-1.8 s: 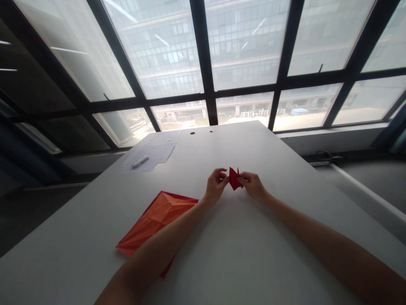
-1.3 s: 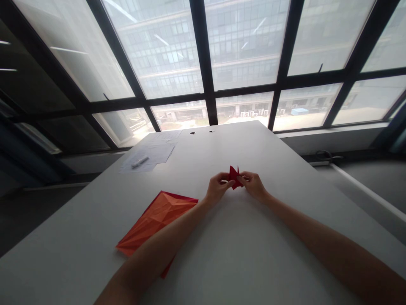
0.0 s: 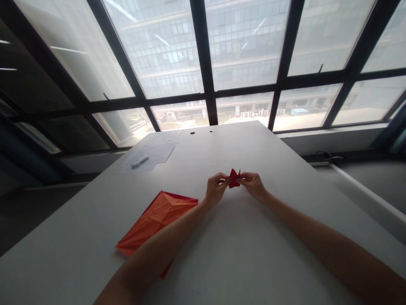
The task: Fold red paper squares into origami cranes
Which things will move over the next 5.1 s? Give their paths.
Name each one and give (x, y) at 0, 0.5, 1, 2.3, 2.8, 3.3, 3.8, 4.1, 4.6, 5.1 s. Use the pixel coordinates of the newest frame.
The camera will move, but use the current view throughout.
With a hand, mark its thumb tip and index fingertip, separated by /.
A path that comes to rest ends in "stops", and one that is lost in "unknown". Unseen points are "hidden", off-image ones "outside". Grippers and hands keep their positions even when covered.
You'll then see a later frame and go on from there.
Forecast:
left hand: (233, 179)/(231, 180) (233, 178)/(232, 177) (234, 179)/(234, 180) (228, 177)/(226, 165) (233, 183)/(240, 179) (233, 177)/(235, 175) (233, 177)/(235, 176) (233, 180)/(227, 167) (233, 182)/(230, 169) (234, 180)/(232, 175)

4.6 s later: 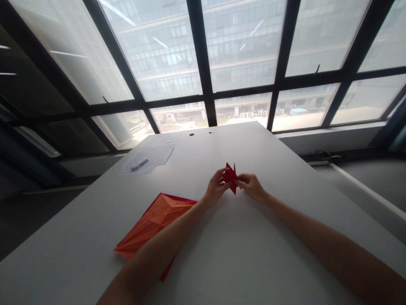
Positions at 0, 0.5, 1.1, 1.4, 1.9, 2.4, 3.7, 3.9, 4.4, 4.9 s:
left hand: (233, 183)/(229, 171) (233, 181)/(231, 176) (233, 180)/(233, 177) (232, 180)/(232, 179) (231, 179)/(232, 180) (232, 179)/(232, 180) (229, 180)/(226, 169) (234, 184)/(228, 169) stops
right hand: (234, 181)/(233, 181) (235, 180)/(234, 180) (234, 179)/(234, 179) (235, 178)/(234, 178) (236, 178)/(235, 178) (236, 178)/(236, 180) (241, 171)/(241, 171) (239, 174)/(240, 174) (240, 173)/(240, 174) (237, 176)/(237, 177)

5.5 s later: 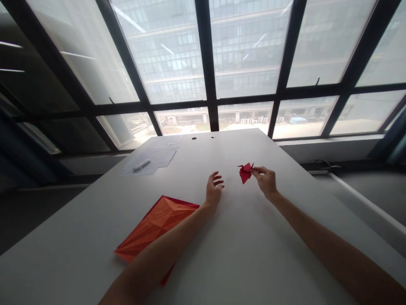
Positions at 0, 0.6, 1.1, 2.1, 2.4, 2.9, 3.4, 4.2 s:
red origami crane: (246, 172) (232, 165) (234, 166) (236, 163) (235, 163) (236, 164) stops
orange paper square: (157, 230) (157, 230) (157, 230) (157, 230) (157, 230) (157, 230) (157, 230) (175, 244)
left hand: (221, 186)/(219, 173) (221, 185)/(219, 175) (220, 184)/(218, 175) (220, 184)/(218, 176) (220, 185)/(219, 176) (219, 183)/(218, 175) (223, 179)/(223, 174) (186, 191)/(191, 189)
right hand: (250, 169)/(251, 169) (235, 160)/(236, 160) (237, 161)/(237, 156) (234, 158)/(235, 158) (232, 157)/(234, 158) (239, 152)/(240, 153) (248, 171)/(245, 173) (200, 227)/(190, 218)

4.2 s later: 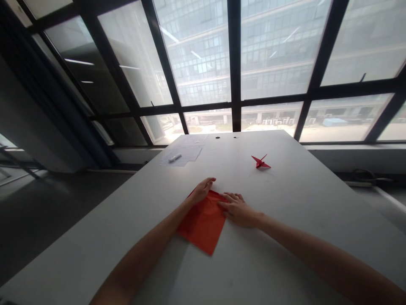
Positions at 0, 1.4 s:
orange paper square: (205, 219) (266, 215)
left hand: (213, 181)/(216, 180) (261, 216)/(260, 193)
right hand: (224, 212)/(215, 203) (272, 203)/(265, 192)

